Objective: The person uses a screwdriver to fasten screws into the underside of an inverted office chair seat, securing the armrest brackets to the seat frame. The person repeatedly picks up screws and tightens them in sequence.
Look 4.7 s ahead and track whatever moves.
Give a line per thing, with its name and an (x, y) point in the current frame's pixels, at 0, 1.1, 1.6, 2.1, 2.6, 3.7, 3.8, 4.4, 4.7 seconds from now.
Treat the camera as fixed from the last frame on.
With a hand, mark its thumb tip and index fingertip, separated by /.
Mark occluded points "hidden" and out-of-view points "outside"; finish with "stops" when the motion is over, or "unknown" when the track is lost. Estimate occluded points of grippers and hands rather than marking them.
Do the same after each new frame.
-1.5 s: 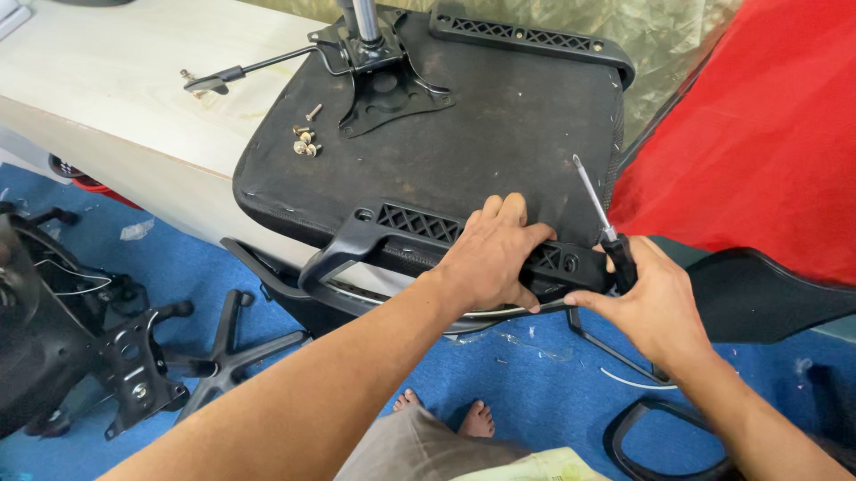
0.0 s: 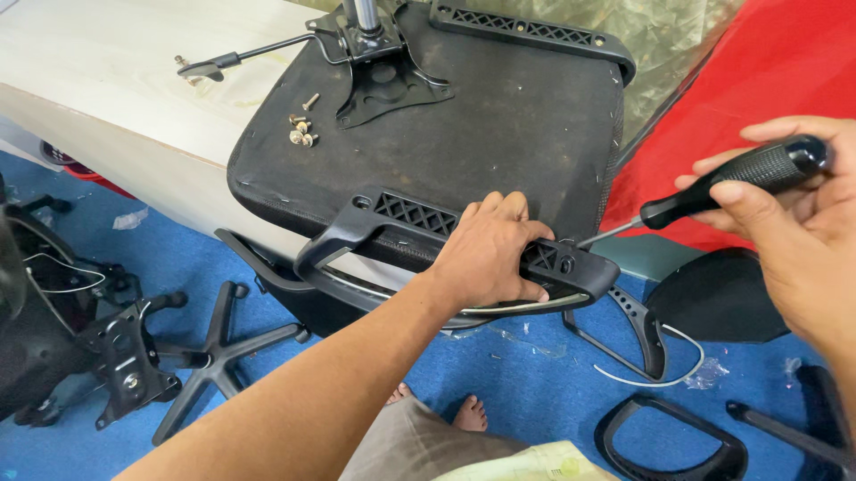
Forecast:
black-handled screwdriver: (702, 196) (647, 202) (633, 194) (681, 196) (662, 208) (709, 191) stops
long silver screw: hidden hidden hidden hidden (547, 228) (567, 248) (568, 254) (573, 256) (572, 262)
left hand: (537, 303)/(550, 240) (539, 306)/(549, 242) (540, 307)/(548, 241) (510, 227)/(550, 204) (551, 234)/(563, 212) (574, 254)/(574, 240) (571, 260)/(574, 249) (569, 267)/(580, 249) (571, 274)/(574, 254)
right hand: (726, 182)/(761, 135) (653, 181)/(672, 135) (640, 170)/(656, 117) (710, 169)/(739, 113) (678, 192)/(702, 139) (749, 156)/(788, 102) (744, 157)/(790, 100) (743, 154)/(789, 96) (736, 162)/(780, 102)

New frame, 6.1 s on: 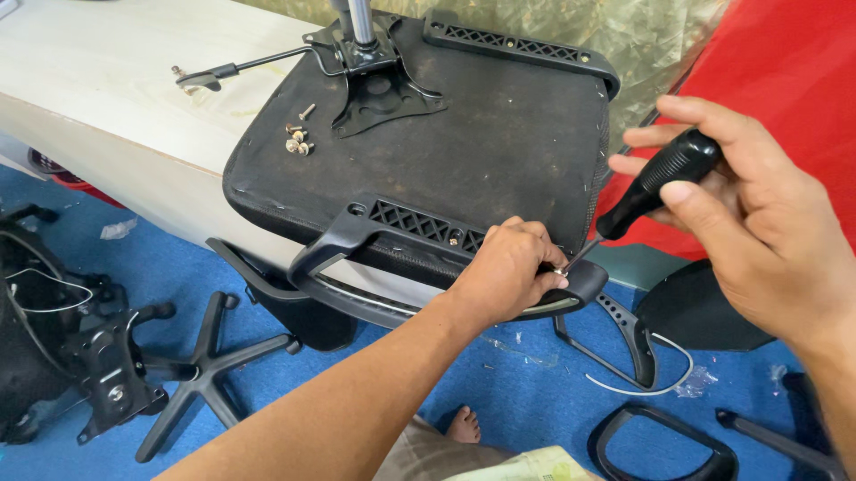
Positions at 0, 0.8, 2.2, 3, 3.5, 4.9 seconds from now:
black-handled screwdriver: (638, 200) (641, 205) (591, 174) (512, 183) (489, 180) (476, 183)
long silver screw: (560, 271) (562, 265) (460, 202) (439, 188) stops
left hand: (563, 286)/(567, 268) (561, 268)/(569, 258) (459, 203)/(463, 190) (465, 262)/(458, 227) (460, 268)/(463, 221) (460, 271)/(463, 224)
right hand: (677, 197)/(673, 118) (657, 205)/(660, 134) (626, 158)/(647, 100) (527, 172)/(536, 111) (511, 171)/(501, 115) (502, 170)/(503, 104)

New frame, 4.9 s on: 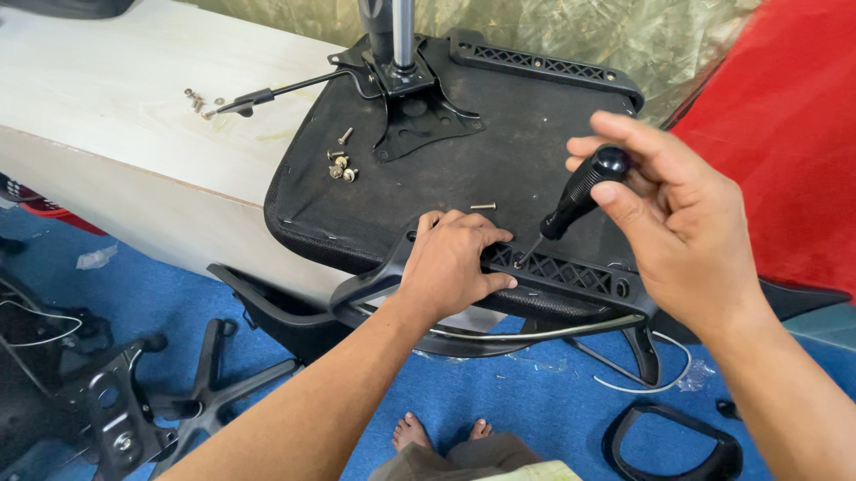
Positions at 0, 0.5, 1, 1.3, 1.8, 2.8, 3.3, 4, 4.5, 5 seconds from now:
right hand: (599, 196)/(602, 132) (586, 198)/(591, 148) (616, 184)/(602, 141) (611, 178)/(606, 119) (589, 178)/(589, 139) (589, 169)/(593, 122) (619, 171)/(603, 131) (610, 175)/(599, 128) (598, 173)/(599, 126) (627, 167)/(608, 127)

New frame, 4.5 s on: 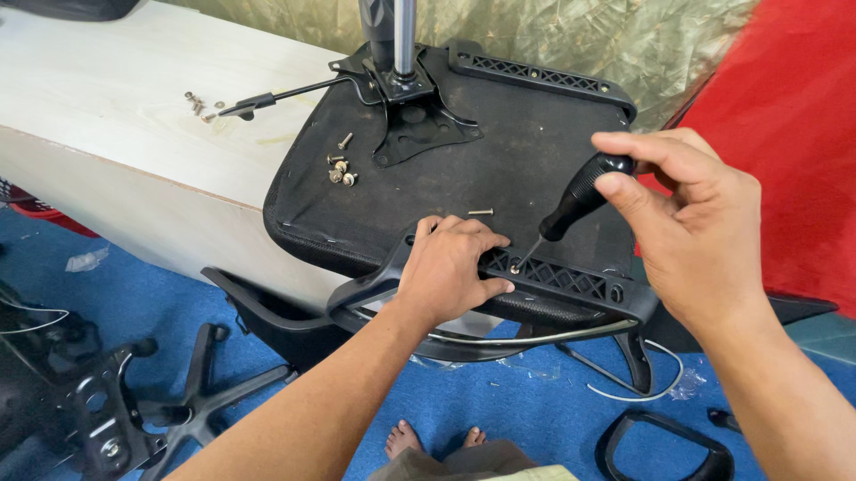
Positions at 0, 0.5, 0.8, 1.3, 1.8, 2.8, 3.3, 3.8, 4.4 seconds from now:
black-handled screwdriver: (568, 211) (572, 208) (572, 206) (575, 206) (575, 211) (575, 211) (568, 207) (571, 207) (712, 305)
right hand: (595, 179)/(596, 135) (623, 175)/(605, 135) (617, 171)/(595, 121) (611, 178)/(609, 124) (593, 183)/(597, 145) (596, 175)/(595, 136) (618, 179)/(596, 142) (597, 180)/(589, 130) (649, 251)/(653, 226)

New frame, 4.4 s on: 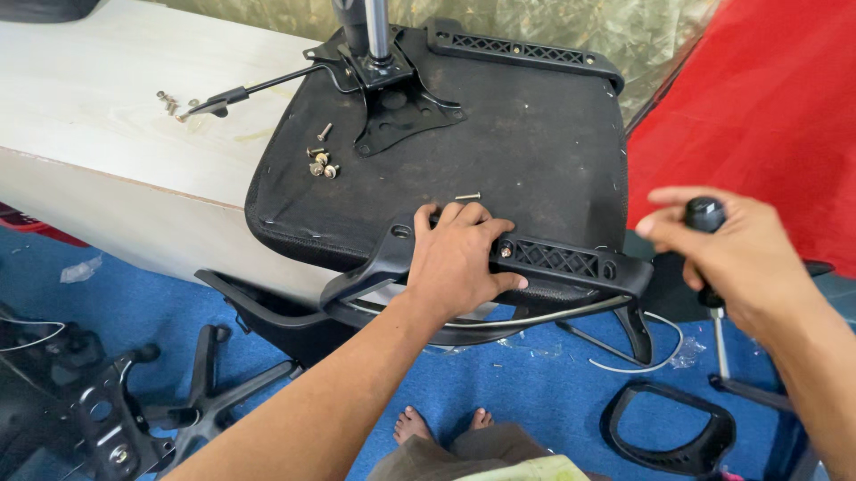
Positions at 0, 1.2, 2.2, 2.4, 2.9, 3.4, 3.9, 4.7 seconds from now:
black-handled screwdriver: (712, 278) (650, 277) (647, 279) (648, 281) (687, 282) (728, 216) (708, 228) (697, 218)
long silver screw: (468, 196) (468, 196) (468, 196) (468, 196) (472, 188) (520, 187) (576, 224) (571, 239)
black plastic armrest with lattice bracket: (492, 251) (509, 244) stops
left hand: (521, 289)/(510, 231) (537, 288)/(528, 226) (533, 278)/(530, 229) (538, 257)/(522, 220) (470, 198)/(471, 180) (515, 192)/(517, 186) (570, 228)/(568, 219) (567, 243)/(564, 237)
right hand: (646, 227)/(648, 201) (602, 294)/(621, 244) (602, 296)/(620, 248) (602, 295)/(620, 247) (681, 259)/(677, 248) (771, 194)/(780, 163) (730, 215)/(752, 186) (687, 207)/(701, 180)

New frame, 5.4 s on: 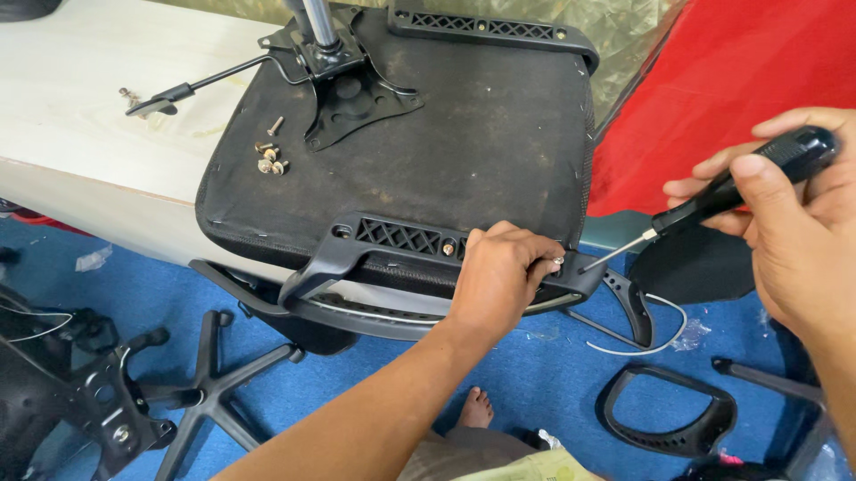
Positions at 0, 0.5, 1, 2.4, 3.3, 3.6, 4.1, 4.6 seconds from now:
black-handled screwdriver: (706, 202) (703, 203) (702, 202) (658, 219) (633, 208) (637, 210) (641, 220) (646, 223)
long silver screw: (556, 262) (556, 262) (559, 273) (554, 273) (561, 279) (561, 282) (565, 288) (576, 290)
black plastic armrest with lattice bracket: (435, 246) (435, 246) (435, 246) (431, 247) (435, 256) (434, 255) (439, 260) (447, 262)
left hand: (556, 264)/(560, 257) (554, 268)/(561, 259) (555, 283)/(562, 265) (557, 303)/(553, 250) stops
right hand: (748, 160)/(773, 129) (744, 158)/(772, 125) (742, 161)/(774, 126) (672, 206)/(721, 124) (693, 182)/(673, 116) (710, 183)/(678, 127) (689, 176)/(668, 130) (722, 203)/(691, 155)

